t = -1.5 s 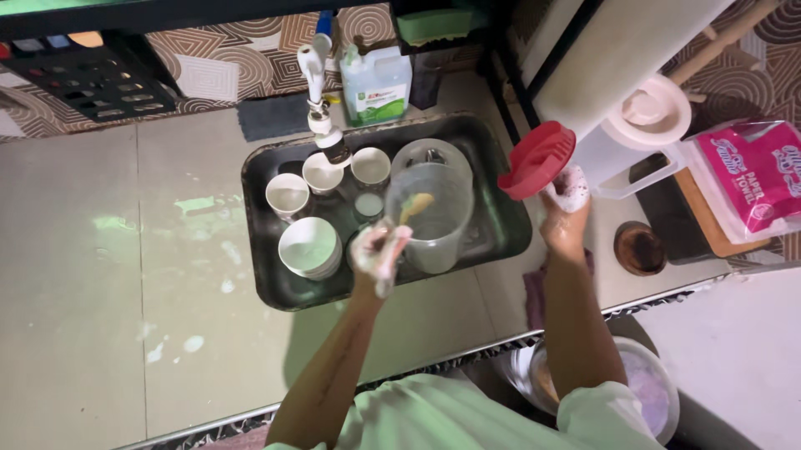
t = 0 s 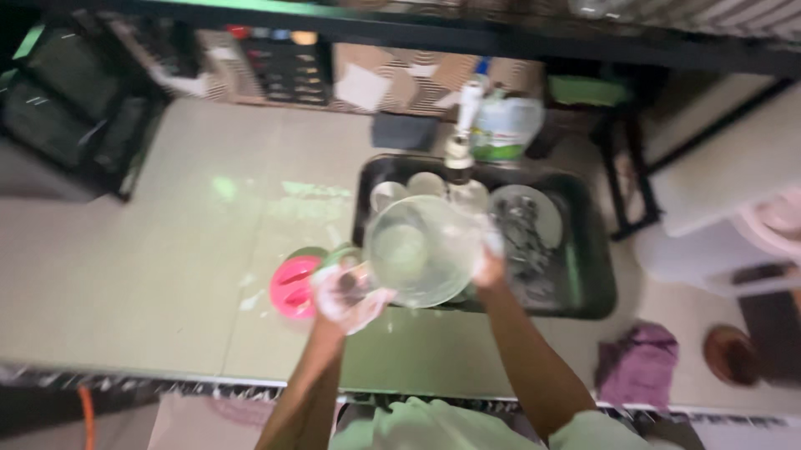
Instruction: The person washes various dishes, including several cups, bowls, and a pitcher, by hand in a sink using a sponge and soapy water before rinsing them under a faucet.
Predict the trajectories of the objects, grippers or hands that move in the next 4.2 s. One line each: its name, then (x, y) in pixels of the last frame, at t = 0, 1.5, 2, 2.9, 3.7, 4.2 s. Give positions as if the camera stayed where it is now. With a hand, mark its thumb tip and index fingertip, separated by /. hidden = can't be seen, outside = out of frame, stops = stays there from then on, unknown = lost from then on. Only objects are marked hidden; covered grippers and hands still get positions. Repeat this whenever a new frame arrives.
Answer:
clear plastic pitcher with fruit print: (419, 250) (511, 237) (510, 236) (538, 227) (551, 229) (528, 234)
white faucet lever: (471, 100) (471, 100) (471, 100) (494, 99) (473, 107) (473, 107)
left hand: (348, 271)/(361, 272) (465, 183)/(467, 183) (470, 187)/(472, 182) (522, 134)/(511, 87) (524, 279)/(506, 264) (524, 292)/(517, 280)
right hand: (453, 249)/(458, 220) (506, 229)/(530, 218) (509, 232)/(535, 225) (535, 256)/(572, 217) (545, 287)/(573, 264) (534, 296)/(543, 285)

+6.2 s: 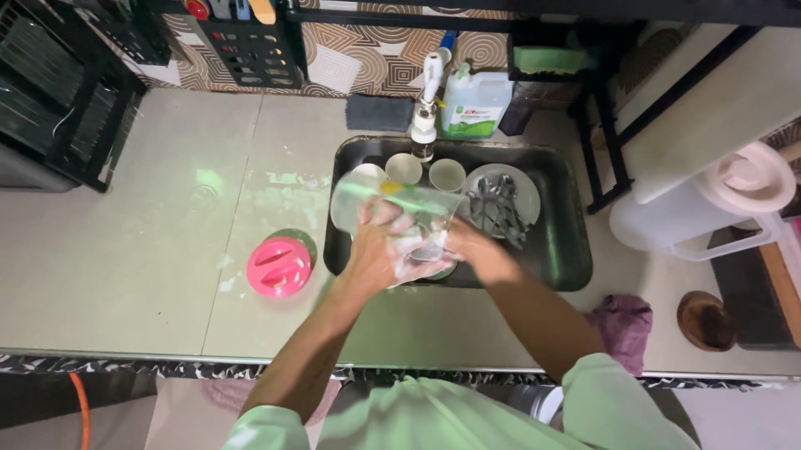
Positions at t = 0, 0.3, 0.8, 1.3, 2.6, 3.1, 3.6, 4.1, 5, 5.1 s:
clear plastic pitcher with fruit print: (396, 210) (374, 196) (389, 212) (390, 212) (404, 217) (395, 222) (401, 229) (399, 225) (404, 236) (406, 237)
green sponge: hidden (393, 203) (369, 194) (363, 188) (366, 193) (356, 191) (364, 199) (362, 206) (374, 214) (379, 217)
left hand: (440, 264)/(424, 233) (428, 232)/(380, 205) (446, 255)/(447, 217) (365, 189)/(328, 181) (372, 201)/(380, 192) (348, 199)/(361, 184) (353, 208)/(370, 182) (351, 206)/(348, 186) (354, 194)/(371, 184) (344, 199)/(369, 181)

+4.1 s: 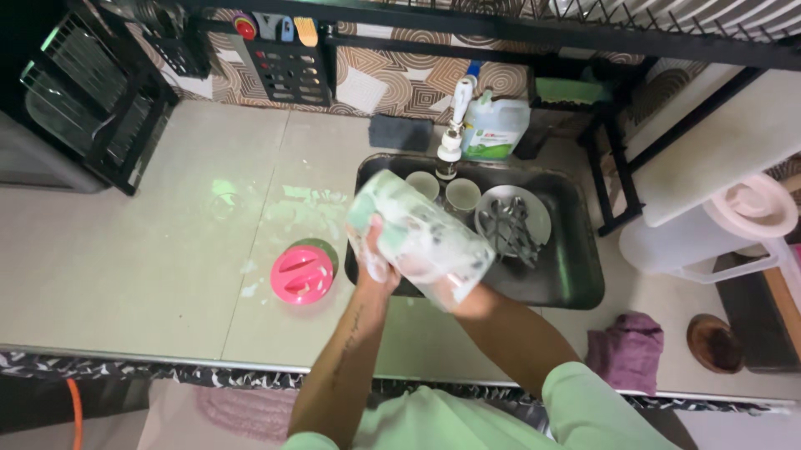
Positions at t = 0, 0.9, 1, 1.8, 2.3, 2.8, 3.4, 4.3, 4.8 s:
clear plastic pitcher with fruit print: (421, 238) (425, 248) (428, 249) (419, 230) (425, 239) (425, 237) (427, 245) (434, 227) (431, 218)
green sponge: (382, 219) (392, 227) (397, 230) (389, 195) (396, 213) (397, 206) (407, 211) (408, 194) (404, 182)
left hand: (377, 216)/(371, 198) (380, 206)/(395, 197) (372, 209)/(394, 194) (361, 196)/(397, 192) (373, 203)/(399, 198) (383, 198)/(387, 194) (401, 201)/(386, 196) (421, 206)/(407, 193) (422, 197)/(381, 176)
right hand: (390, 242)/(387, 242) (389, 242)/(387, 244) (390, 242)/(387, 244) (390, 240)/(387, 245) (390, 239)/(388, 244) (394, 238)/(390, 244) (393, 229)/(389, 237) stops

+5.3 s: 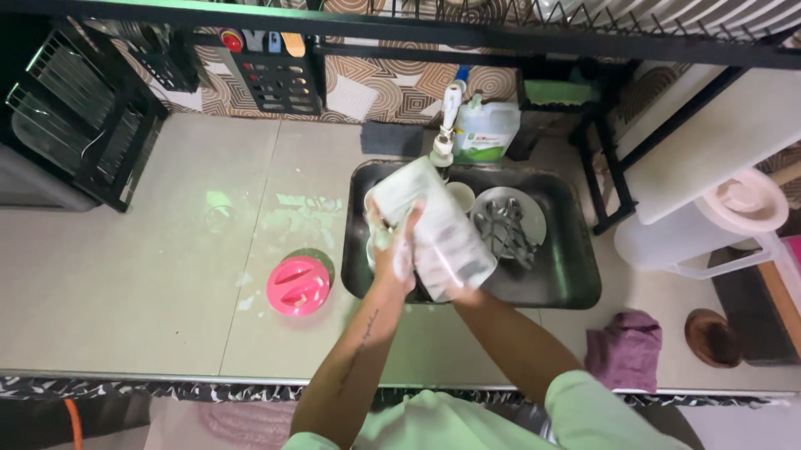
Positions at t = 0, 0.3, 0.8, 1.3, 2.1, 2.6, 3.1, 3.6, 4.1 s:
clear plastic pitcher with fruit print: (432, 228) (419, 217) (412, 210) (407, 204) (407, 190) (392, 188) (384, 188) (372, 188) (374, 184)
green sponge: (408, 194) (411, 206) (416, 235) (408, 240) (425, 249) (421, 255) (419, 246) (427, 236) (430, 248)
left hand: (419, 210)/(373, 194) (419, 221)/(384, 201) (409, 211)/(397, 193) (384, 214)/(384, 186) (426, 221)/(371, 200) (409, 211)/(359, 199) (396, 211)/(368, 202) (396, 203)/(360, 197) (406, 208)/(351, 193)
right hand: (393, 230)/(387, 243) (395, 229)/(388, 242) (397, 227)/(390, 242) (433, 233)/(415, 220) (416, 256)/(409, 230) (418, 261)/(408, 237) (418, 238)/(415, 218) (423, 241)/(424, 210) (445, 242)/(428, 228)

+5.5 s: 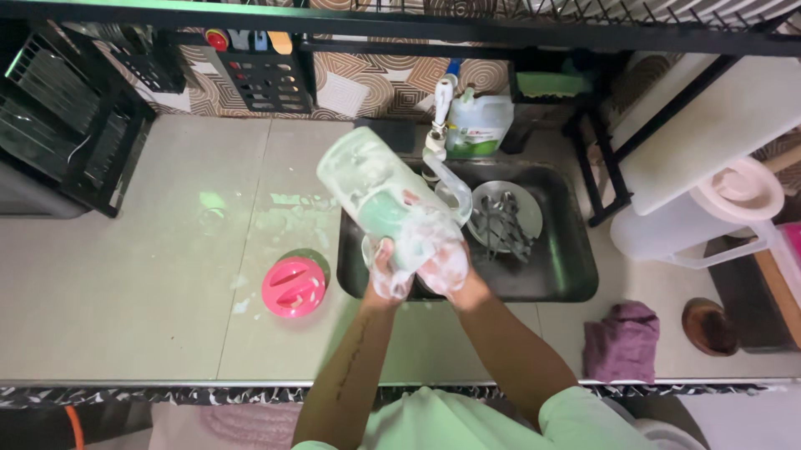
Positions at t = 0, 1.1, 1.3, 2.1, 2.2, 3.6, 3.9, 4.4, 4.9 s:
clear plastic pitcher with fruit print: (388, 198) (364, 199) (398, 210) (407, 215) (407, 218) (397, 218) (360, 217) (400, 265) (372, 247)
green sponge: (393, 220) (471, 248) (446, 235) (449, 228) (453, 230) (454, 228) (429, 238) (444, 231) (455, 232)
left hand: (389, 244)/(392, 205) (349, 235)/(374, 219) (373, 244)/(408, 238) (412, 239)/(374, 204) (405, 233)/(388, 210) (405, 243)/(359, 204) (391, 235)/(329, 228) (419, 256)/(407, 238) (425, 264)/(400, 239)
right hand: (423, 236)/(409, 215) (501, 264)/(489, 244) (467, 248)/(465, 221) (449, 244)/(440, 214) (457, 240)/(445, 210) (452, 206)/(447, 206) (430, 247)/(437, 215) (435, 259)/(429, 225) (447, 242)/(443, 226)

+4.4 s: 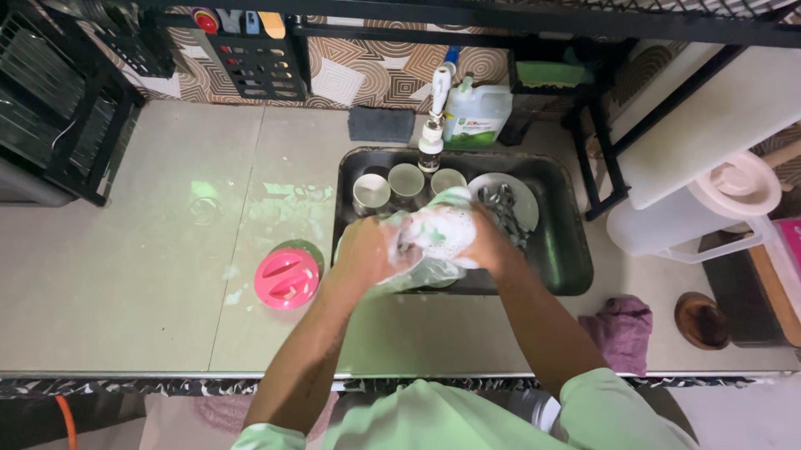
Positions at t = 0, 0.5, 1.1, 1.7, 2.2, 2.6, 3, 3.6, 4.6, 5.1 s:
clear plastic pitcher with fruit print: (398, 254) (371, 235) (370, 232) (366, 229) (362, 235) (368, 234) (363, 236) (378, 235) (367, 234) (354, 227)
green sponge: (443, 220) (454, 221) (454, 225) (444, 217) (439, 220) (441, 216) (434, 216) (461, 198) (447, 217) (447, 224)
right hand: (433, 248)/(428, 214) (447, 231)/(443, 214) (441, 233)/(444, 212) (436, 225)/(443, 205) (429, 235)/(431, 210) (430, 230)/(441, 204) (425, 230)/(431, 209) (434, 215)/(441, 194) (448, 239)/(436, 212) (430, 223)/(428, 201)

